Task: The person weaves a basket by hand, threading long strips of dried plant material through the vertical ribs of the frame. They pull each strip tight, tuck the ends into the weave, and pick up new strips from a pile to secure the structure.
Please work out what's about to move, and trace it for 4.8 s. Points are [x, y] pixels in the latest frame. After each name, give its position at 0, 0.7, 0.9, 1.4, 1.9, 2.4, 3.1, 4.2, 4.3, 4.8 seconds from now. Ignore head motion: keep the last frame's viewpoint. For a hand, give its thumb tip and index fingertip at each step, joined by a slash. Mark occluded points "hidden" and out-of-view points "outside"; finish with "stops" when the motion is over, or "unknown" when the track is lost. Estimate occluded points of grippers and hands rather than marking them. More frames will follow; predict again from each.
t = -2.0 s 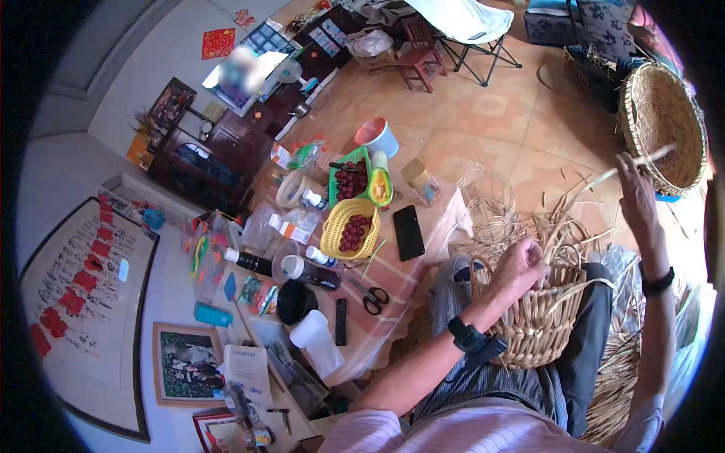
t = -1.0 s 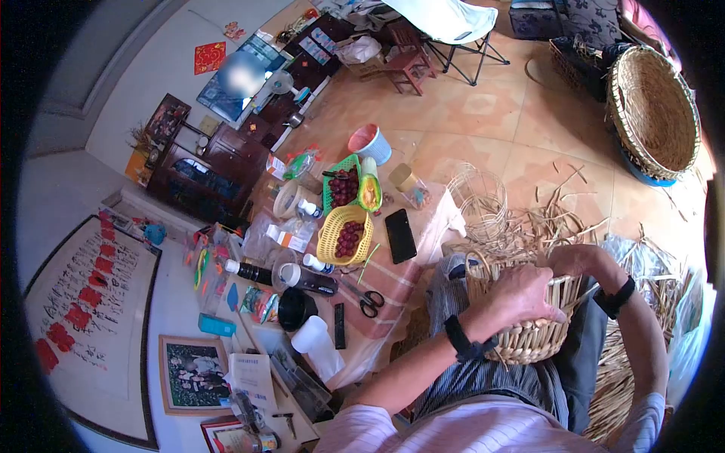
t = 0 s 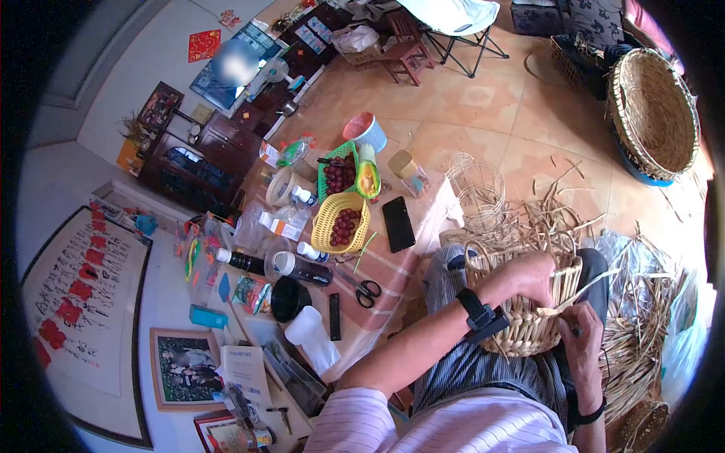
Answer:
wide dried plant strip: [575, 297] [556, 279] [547, 283] [557, 309] [545, 327] [554, 302] [549, 310] [551, 322] [549, 318] [543, 334]
left hand: [546, 306]/[542, 287] [544, 294]/[542, 285] [536, 294]/[533, 285] [542, 301]/[544, 289] [545, 306]/[545, 291] [550, 306]/[544, 292] [535, 315]/[535, 308] [528, 318]/[537, 300] [528, 321]/[535, 303] [525, 329]/[538, 312]
right hand: [561, 322]/[568, 317] [558, 305]/[567, 277] [558, 304]/[557, 273] [572, 311]/[575, 298] [551, 357]/[552, 355] [553, 310]/[565, 301] [552, 327]/[554, 305] [546, 331]/[552, 317] [544, 341]/[551, 331] [540, 350]/[544, 335]

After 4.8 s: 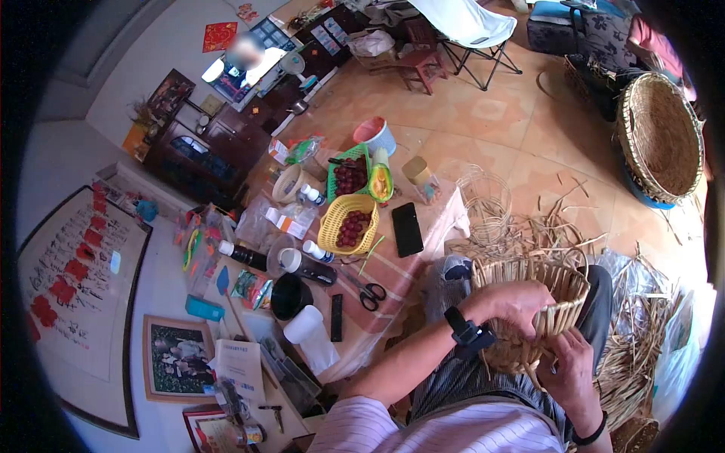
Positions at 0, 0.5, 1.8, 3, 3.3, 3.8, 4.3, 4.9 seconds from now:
wide dried plant strip: [546, 343] [542, 332] [599, 347] [573, 334] [579, 337] [579, 331] [581, 326] [589, 326]
narrow dried plant strip: [532, 377] [532, 377] [532, 377] [532, 377] [559, 367] [565, 354] [568, 354] [569, 349]
left hand: [529, 338]/[542, 322] [529, 326]/[544, 310] [526, 330]/[541, 313] [544, 320]/[546, 308] [545, 320]/[547, 309] [543, 320]/[546, 310] [524, 331]/[534, 312] [520, 326]/[534, 310]
right hand: [543, 359]/[548, 344] [545, 346]/[546, 333] [577, 344]/[589, 316] [556, 341]/[561, 334] [527, 352]/[542, 343] [550, 347]/[553, 342] [549, 340]/[556, 338] [543, 340]/[550, 329]

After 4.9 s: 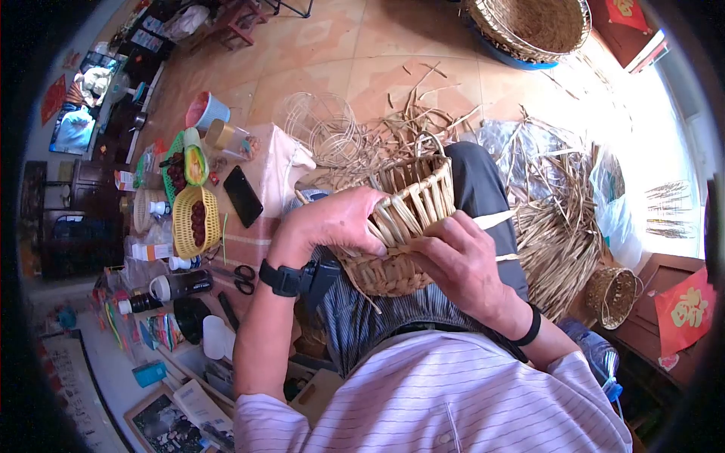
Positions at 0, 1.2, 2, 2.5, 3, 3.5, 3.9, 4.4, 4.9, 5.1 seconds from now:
small woven basket with loop handles: [391, 229] [383, 237] [393, 228] [392, 227] [389, 221] [395, 221] [393, 212] [384, 228] [378, 230] [378, 226]
wide dried plant strip: [478, 223] [471, 240] [477, 234] [478, 221] [490, 220] [479, 189] [501, 272] [489, 293] [478, 293] [477, 315]
narrow dried plant strip: [464, 256] [478, 270] [480, 262] [480, 253] [490, 254] [466, 251] [458, 243] [438, 217] [421, 236] [450, 224]
left hand: [380, 256]/[395, 228] [378, 244]/[388, 223] [383, 249]/[380, 232] [395, 257]/[388, 226] [455, 231]/[447, 226] [416, 236]/[429, 220] [428, 270]/[438, 263] [413, 292]/[419, 264] [427, 282]/[415, 268] [408, 288]/[422, 275]
right hand: [421, 261]/[420, 248] [406, 259]/[399, 254] [422, 272]/[414, 251] [451, 257]/[451, 250] [453, 265]/[455, 255] [456, 254]/[458, 252] [455, 246]/[455, 246] [430, 222]/[431, 216] [413, 241]/[407, 230] [422, 240]/[418, 229]

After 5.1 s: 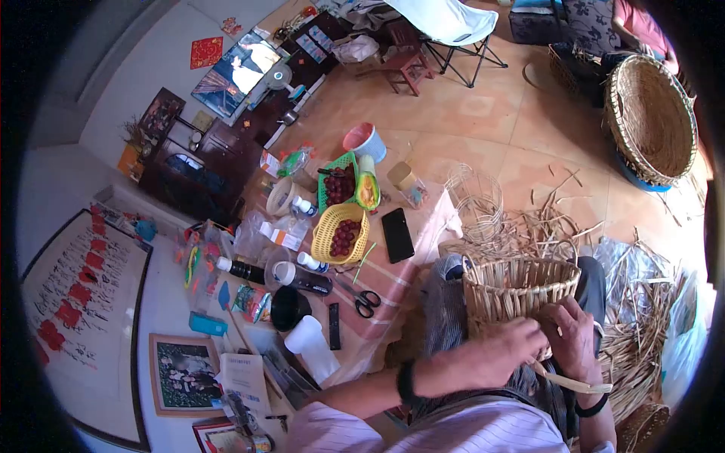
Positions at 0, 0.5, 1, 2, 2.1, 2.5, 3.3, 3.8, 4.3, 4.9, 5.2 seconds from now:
wide dried plant strip: [566, 383] [583, 359] stops
narrow dried plant strip: [565, 318] [538, 316] [552, 319] [516, 244] [514, 243] [498, 240] [553, 286] [554, 286] [550, 299] [548, 307] [553, 318]
left hand: [524, 355]/[536, 349] [530, 310]/[544, 308] [519, 297]/[525, 294] [494, 219]/[499, 218] [490, 218]/[494, 212] [462, 201]/[463, 204] [548, 307]/[538, 296] [546, 309]/[540, 297] [544, 310]/[534, 303] [539, 314]/[539, 312] [545, 313]/[544, 304]
right hand: [543, 324]/[545, 314] [542, 326]/[547, 319] [548, 335]/[552, 324] [548, 329]/[552, 317] [550, 325]/[554, 316] [548, 320]/[549, 308] [550, 322]/[558, 312] [550, 320]/[559, 310] [550, 315]/[559, 309] [549, 328]/[556, 315] [548, 330]/[559, 318]

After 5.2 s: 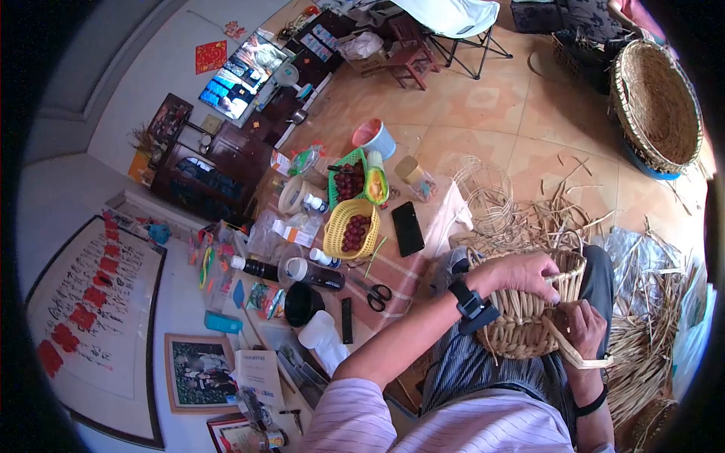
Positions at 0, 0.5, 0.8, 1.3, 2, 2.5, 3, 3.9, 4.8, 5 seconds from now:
small woven basket with loop handles: [524, 305] [524, 305] [532, 304] [541, 296] [548, 293] [547, 301] [550, 291] stops
wide dried plant strip: [572, 356] [572, 356] [572, 356] [572, 356] [572, 356] [613, 367] [598, 352] [598, 352] [537, 290] [460, 301]
narrow dried plant strip: [560, 308] [594, 321] [599, 316] [590, 307] [613, 303] [612, 302] [612, 302] [612, 302] [608, 320] [604, 307]
left hand: [553, 304]/[553, 295] [556, 302]/[551, 287] [554, 307]/[553, 298] [559, 306]/[543, 300] [552, 307]/[550, 298] [537, 307]/[539, 299] [547, 303]/[544, 295] [564, 303]/[577, 285] [514, 272]/[526, 291] [453, 283]/[463, 293]
right hand: [556, 321]/[567, 308] [623, 335]/[626, 325] [633, 328]/[637, 317] [574, 323]/[578, 316] [579, 332]/[590, 309] [552, 379]/[555, 363] [556, 342]/[565, 319] [557, 341]/[565, 330] [596, 320]/[588, 321] [604, 303]/[593, 306]

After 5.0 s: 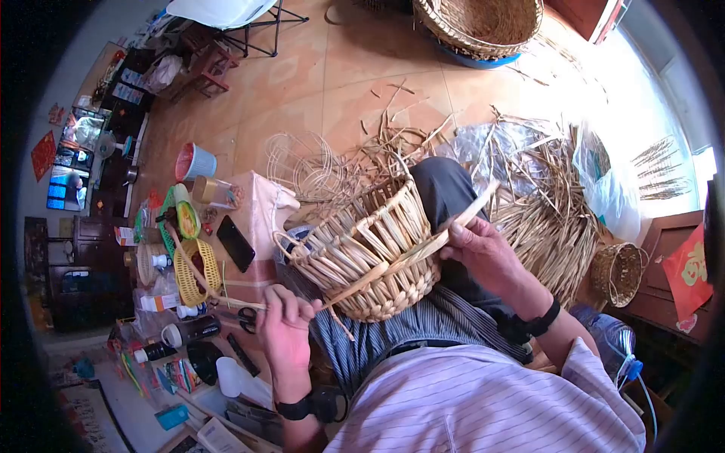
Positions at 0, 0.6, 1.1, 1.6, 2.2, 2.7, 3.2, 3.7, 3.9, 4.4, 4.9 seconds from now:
wide dried plant strip: [278, 306] [351, 312] stops
narrow dried plant strip: [452, 229] [463, 205] [461, 259] [434, 255] [415, 200] [425, 201] [318, 213] [365, 221] [363, 231] [375, 256] [398, 263]
left hand: [269, 288]/[284, 292] [363, 247]/[340, 236] [381, 252]/[378, 240] [376, 250]/[363, 244] [373, 233]/[370, 252] [372, 248]/[386, 242] [293, 205]/[284, 205] [359, 241]/[370, 242] [360, 232]/[364, 244] [353, 227]/[353, 235] [361, 222]/[372, 229]
right hand: [456, 220]/[445, 229] [476, 205]/[456, 208] [566, 177]/[545, 176] [387, 261]/[393, 254] [401, 271]/[393, 259] [400, 263]/[399, 252] [400, 270]/[392, 251] [398, 268]/[401, 251] [391, 269]/[397, 251] [406, 267]/[412, 252] [417, 277]/[420, 263]

